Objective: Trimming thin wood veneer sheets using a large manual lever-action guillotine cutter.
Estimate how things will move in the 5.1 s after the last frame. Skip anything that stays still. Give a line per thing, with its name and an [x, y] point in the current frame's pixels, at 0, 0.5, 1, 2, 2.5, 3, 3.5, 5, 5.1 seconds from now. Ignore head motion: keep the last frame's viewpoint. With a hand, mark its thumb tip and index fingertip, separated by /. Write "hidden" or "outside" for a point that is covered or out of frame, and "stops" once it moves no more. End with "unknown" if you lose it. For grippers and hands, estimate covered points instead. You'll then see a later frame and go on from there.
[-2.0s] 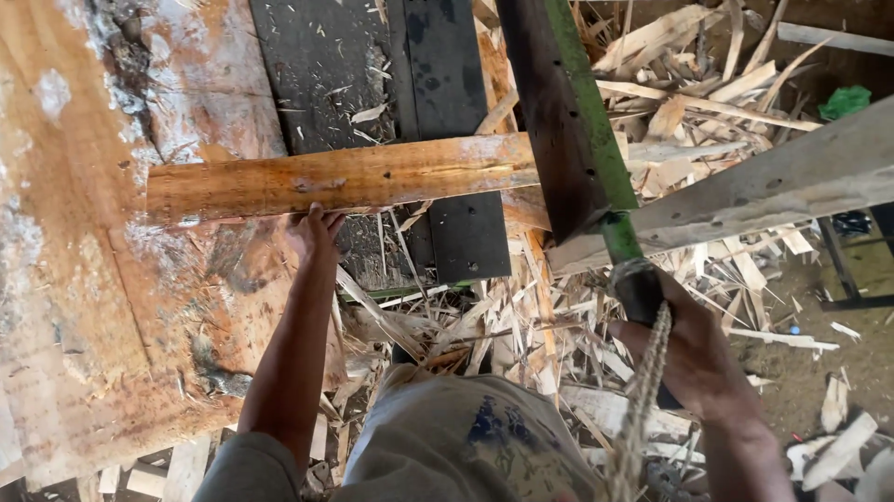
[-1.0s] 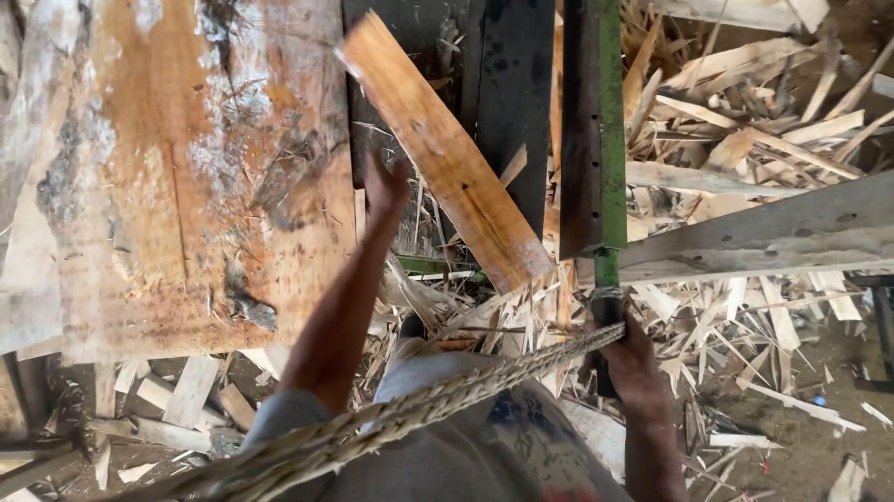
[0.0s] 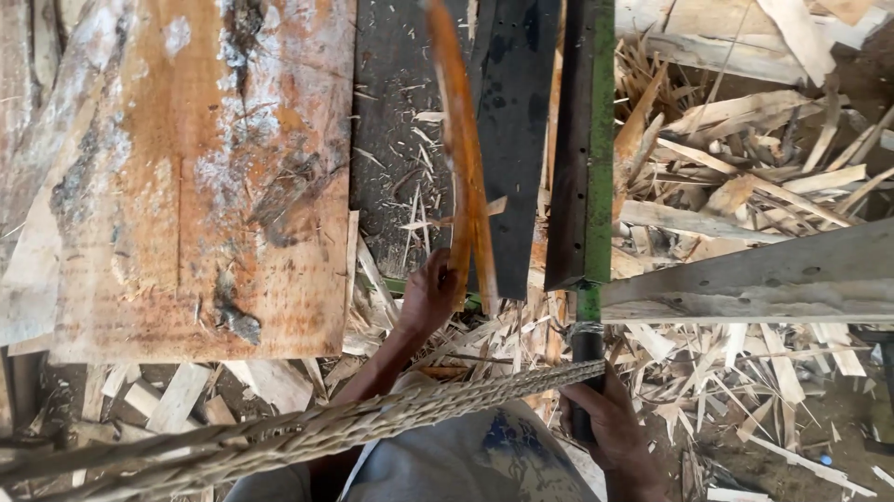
narrow orange veneer strip: [465, 153] [507, 176] [473, 212] [443, 219] [444, 210] [477, 204] [506, 211] [496, 175] [493, 174]
green guillotine blade lever: [584, 153] [570, 169] [570, 169] [570, 169] [570, 169] [570, 169] [570, 169] [576, 158] [574, 160]
left hand: [448, 271]/[456, 257] [463, 290]/[468, 278] [439, 267]/[451, 269] [442, 288]/[430, 299] [460, 328]/[455, 325] [384, 273]/[379, 264] [477, 303]/[467, 277] [482, 258]/[473, 222] [485, 252]/[475, 217]
right hand: [567, 381]/[569, 364] [549, 367]/[519, 350] [502, 334]/[500, 325] [466, 351]/[489, 317] [465, 328]/[481, 309] [494, 325]/[496, 309] [568, 337]/[558, 322] [555, 374]/[573, 345] [552, 371]/[572, 346]

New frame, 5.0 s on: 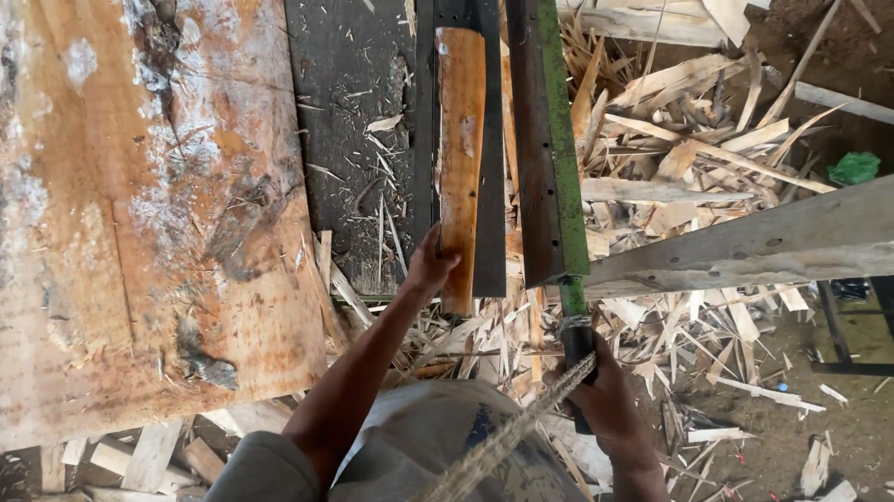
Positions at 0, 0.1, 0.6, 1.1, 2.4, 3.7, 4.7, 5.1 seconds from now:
narrow orange veneer strip: [460, 170] [455, 169] [467, 161] [475, 147] [463, 148] [407, 244] [179, 245] outside
green guillotine blade lever: [548, 153] [544, 155] [532, 151] [533, 152] [521, 156] [527, 92] stops
left hand: [458, 257]/[442, 221] [460, 251]/[443, 216] [460, 245]/[438, 212] [464, 227]/[447, 192] [446, 233]/[440, 197] [407, 328]/[408, 326] [249, 385]/[255, 379] outside
right hand: [553, 372]/[564, 337] [548, 368]/[563, 338] [546, 367]/[570, 326] [547, 361]/[573, 321] [534, 354]/[551, 332] [446, 336]/[440, 336] [403, 422]/[397, 411] [346, 389]/[343, 379]

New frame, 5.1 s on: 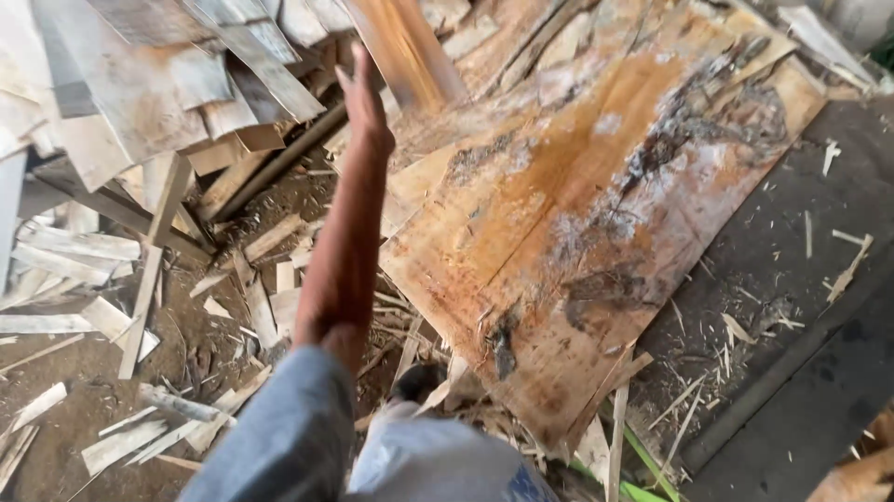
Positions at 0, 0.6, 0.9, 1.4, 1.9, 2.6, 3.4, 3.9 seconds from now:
narrow orange veneer strip: [402, 42] outside outside outside outside outside hidden hidden
wide orange veneer sheet with white patches: [573, 209] [547, 235] [551, 236] [547, 242] [568, 244] [629, 261] [595, 308] [591, 302]
left hand: [370, 77]/[353, 90] [411, 255]/[389, 221] [403, 256]/[388, 238] [407, 262]/[412, 259] [429, 271]/[434, 265] [461, 268]/[469, 273] [612, 307]/[630, 288] [621, 299]/[633, 280]
right hand: [541, 483]/[538, 470] [549, 460]/[569, 467] [531, 429]/[556, 438] [555, 419]/[559, 426] [579, 439]/[592, 449] outside [623, 439]/[647, 479] [598, 414]/[591, 433]

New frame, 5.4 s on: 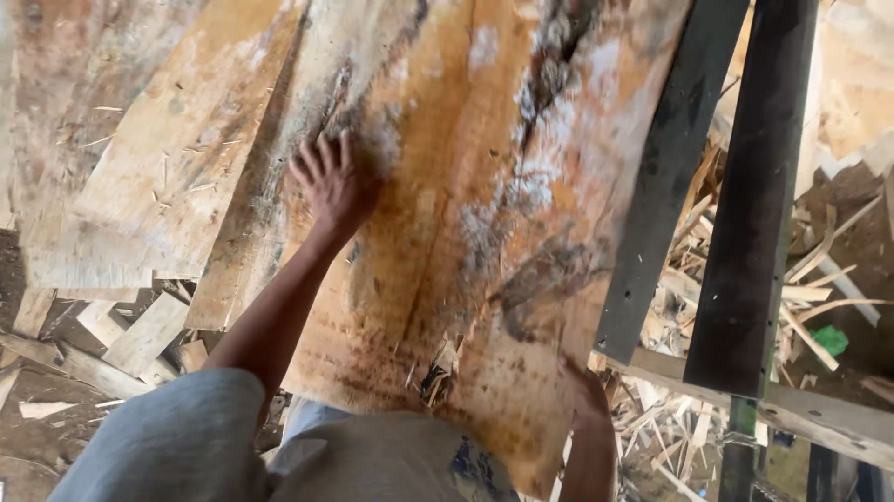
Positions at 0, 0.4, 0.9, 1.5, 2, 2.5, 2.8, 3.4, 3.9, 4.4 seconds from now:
green guillotine blade lever: [754, 202] [754, 202] [754, 202] [754, 202] [754, 202] [754, 202] [754, 202] [782, 274] [796, 261] [806, 269]
wide orange veneer sheet with white patches: [461, 202] [471, 206] [536, 247] [579, 272] [580, 253] [621, 274] [577, 264] [587, 240] [643, 210] [611, 197]
left hand: [383, 179]/[346, 129] [327, 302]/[268, 271] [369, 350]/[341, 342] [487, 425]/[483, 403] [517, 392]/[507, 365] [606, 446]/[604, 422] [493, 404]/[509, 389] [486, 351]/[482, 338] [544, 297]/[544, 283] [540, 275]/[542, 260]
right hand: [559, 356]/[558, 354] [582, 360]/[578, 354] [614, 432]/[616, 419] [637, 424]/[629, 414] [647, 391]/[646, 386] [643, 425]/[631, 422] [604, 413]/[599, 415] outside/[760, 473] [735, 490]/[749, 458] outside/[756, 470]

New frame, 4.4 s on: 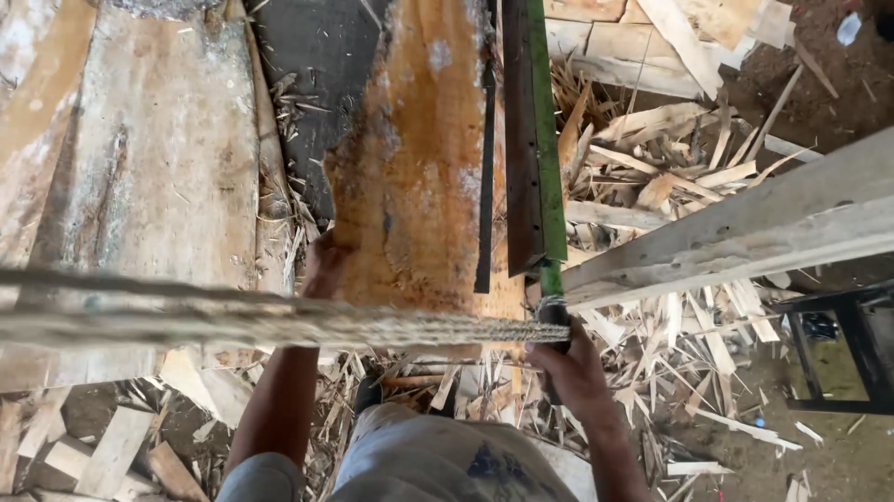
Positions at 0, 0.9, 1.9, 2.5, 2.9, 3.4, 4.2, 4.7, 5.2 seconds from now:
wide orange veneer sheet with white patches: [419, 174] [247, 199] stops
long knotty veneer piece: hidden [506, 292] [527, 244] [539, 217] [529, 213] [544, 200] [564, 209] [526, 120] [421, 81]
left hand: [358, 252]/[357, 240] [278, 356]/[276, 340] [375, 399]/[384, 377] [424, 437]/[432, 410] [409, 394]/[430, 392] [416, 429]/[422, 409] [489, 185]/[482, 141] [531, 140]/[532, 102] [372, 51]/[372, 18]
right hand: [531, 349]/[542, 325] [512, 366]/[517, 365] [523, 345]/[516, 347] [534, 324]/[554, 323] [526, 315]/[544, 323] [546, 328]/[551, 342] [557, 313]/[562, 307] [499, 326]/[513, 319] [393, 287]/[416, 245]

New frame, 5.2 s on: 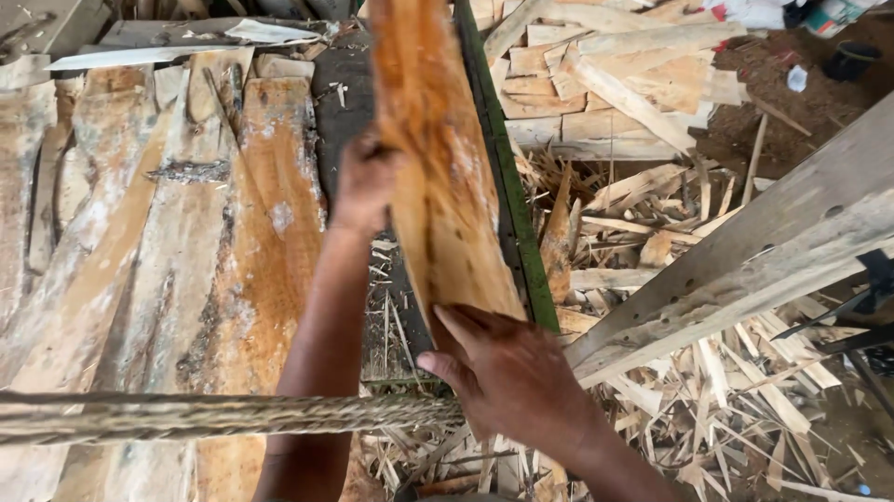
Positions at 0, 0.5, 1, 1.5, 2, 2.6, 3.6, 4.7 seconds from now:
long knotty veneer piece: [440, 174] [365, 273] [403, 272] [438, 271] [444, 324] [406, 275] [406, 280] [438, 282]
left hand: [396, 155]/[395, 132] [336, 324]/[338, 310] [367, 274]/[365, 256] [417, 277]/[408, 261] [410, 286]/[407, 279] [340, 283]/[351, 297] [374, 375]/[367, 336] [414, 387]/[407, 348]
right hand: [441, 349]/[454, 310] [628, 412]/[618, 406] [443, 388]/[451, 353] [481, 381]/[479, 362] [474, 387]/[467, 345] [413, 384]/[412, 375] [445, 374]/[447, 373] [473, 380]/[474, 373]

